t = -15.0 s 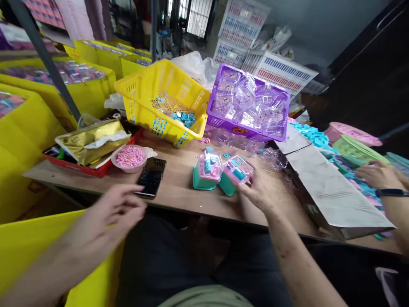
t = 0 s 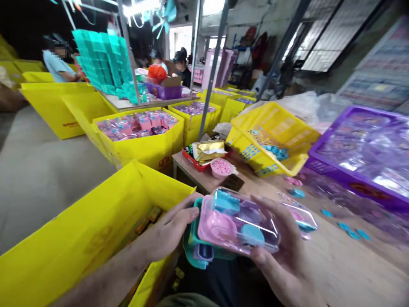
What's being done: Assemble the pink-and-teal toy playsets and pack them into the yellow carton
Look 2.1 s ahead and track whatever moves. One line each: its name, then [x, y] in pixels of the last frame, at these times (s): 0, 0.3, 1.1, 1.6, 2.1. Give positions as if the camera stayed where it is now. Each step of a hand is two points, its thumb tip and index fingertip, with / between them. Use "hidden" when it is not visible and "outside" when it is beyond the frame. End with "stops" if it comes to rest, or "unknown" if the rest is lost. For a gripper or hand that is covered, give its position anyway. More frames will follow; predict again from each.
pink-and-teal toy playset with clear lid: [230, 229] [269, 260] [283, 254] [287, 265] [288, 294]
left hand: [198, 209]/[212, 204] [230, 217]/[245, 221] [285, 245]/[261, 210] [275, 268]/[258, 197] [309, 250]/[283, 221]
right hand: [251, 244]/[257, 197] [296, 280]/[304, 229] [287, 285]/[332, 237] [298, 301]/[343, 244] outside/[304, 240]

